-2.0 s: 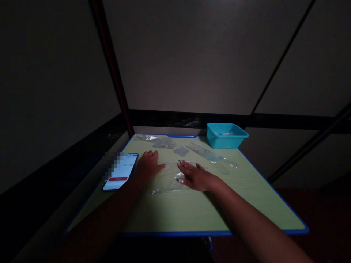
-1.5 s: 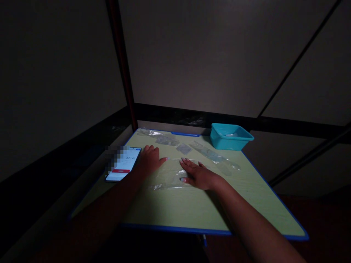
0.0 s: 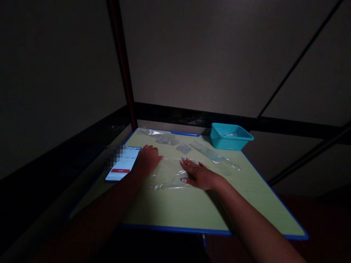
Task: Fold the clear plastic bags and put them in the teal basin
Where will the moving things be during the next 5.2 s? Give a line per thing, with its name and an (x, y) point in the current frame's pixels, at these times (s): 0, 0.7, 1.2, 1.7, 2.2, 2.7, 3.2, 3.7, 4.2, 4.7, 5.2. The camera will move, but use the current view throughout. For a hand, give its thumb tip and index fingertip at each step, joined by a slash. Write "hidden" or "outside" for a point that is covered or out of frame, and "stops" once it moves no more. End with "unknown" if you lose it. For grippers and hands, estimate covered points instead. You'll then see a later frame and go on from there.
clear plastic bag: (167, 174) (167, 174) (168, 174) (172, 175) (173, 175) (173, 177) (176, 177) (177, 175) (177, 168) stops
left hand: (162, 157)/(157, 155) (161, 141)/(156, 150) (146, 132)/(149, 145) (165, 143)/(158, 152) (168, 155)/(164, 157) (168, 162)/(162, 161) (171, 162)/(164, 164) (171, 158)/(170, 161) (168, 151)/(166, 151) (161, 142)/(161, 146) (162, 142)/(163, 147)
right hand: (183, 181)/(181, 161) (184, 181)/(180, 162) (184, 181)/(180, 162) (189, 161)/(187, 152) (195, 159)/(196, 157) (194, 161)/(197, 161) (193, 158)/(196, 157) (190, 161)/(187, 160) (194, 158)/(195, 151) (177, 194)/(169, 190) (182, 208)/(169, 183)

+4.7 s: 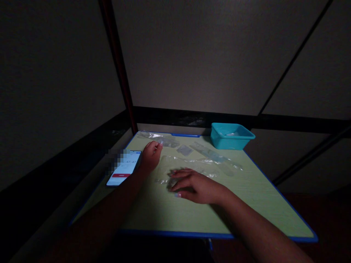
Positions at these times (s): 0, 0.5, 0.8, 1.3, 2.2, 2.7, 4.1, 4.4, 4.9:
clear plastic bag: (177, 167) (177, 169) (177, 170) (177, 173) (175, 175) stops
left hand: (160, 145)/(161, 149) (161, 145)/(163, 150) (163, 146)/(164, 151) (163, 156)/(165, 156) (164, 160)/(168, 157) (160, 161)/(164, 160) (164, 148)/(156, 156) (168, 154)/(165, 155) (169, 161)/(170, 163)
right hand: (178, 198)/(170, 194) (184, 212)/(170, 187) (183, 214)/(168, 189) (201, 158)/(198, 156) (190, 166)/(190, 162) (190, 166)/(188, 163) (190, 164)/(189, 164) stops

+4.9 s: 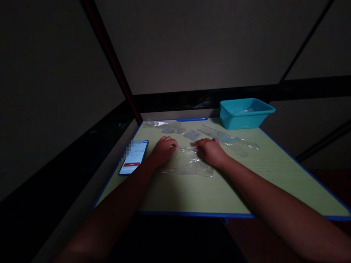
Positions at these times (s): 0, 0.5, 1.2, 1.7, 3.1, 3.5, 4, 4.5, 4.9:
clear plastic bag: (185, 161) (186, 162) (178, 161) (175, 159) (181, 158) (183, 156) (187, 152) (188, 151) (187, 154)
left hand: (176, 147)/(178, 149) (179, 144)/(177, 145) (172, 141)/(170, 140) (169, 135)/(168, 136) (168, 134)/(168, 136) (168, 134)/(169, 137) (186, 158)/(185, 148) (182, 158)/(188, 157) (181, 161)/(185, 160)
right hand: (199, 150)/(196, 150) (199, 150)/(196, 150) (188, 169)/(185, 163) (187, 198)/(174, 168) (193, 200)/(181, 182) (193, 203)/(177, 175) (188, 174)/(183, 171) (191, 160)/(196, 164) (194, 171)/(195, 164)

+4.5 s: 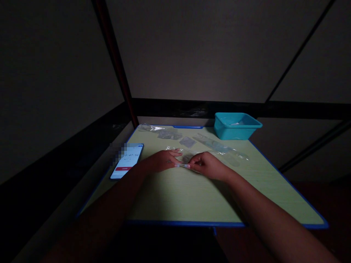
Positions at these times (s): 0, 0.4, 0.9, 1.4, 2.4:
clear plastic bag: (184, 158) (183, 161) (179, 173) (180, 174) (192, 167)
left hand: (177, 165)/(184, 164) (176, 168)/(180, 167) (172, 149)/(170, 149) (170, 158)/(168, 158) (193, 182)/(194, 172)
right hand: (186, 167)/(191, 171) (189, 178)/(190, 171) (187, 169)/(190, 171) (192, 159)/(192, 157) (193, 156)/(193, 152)

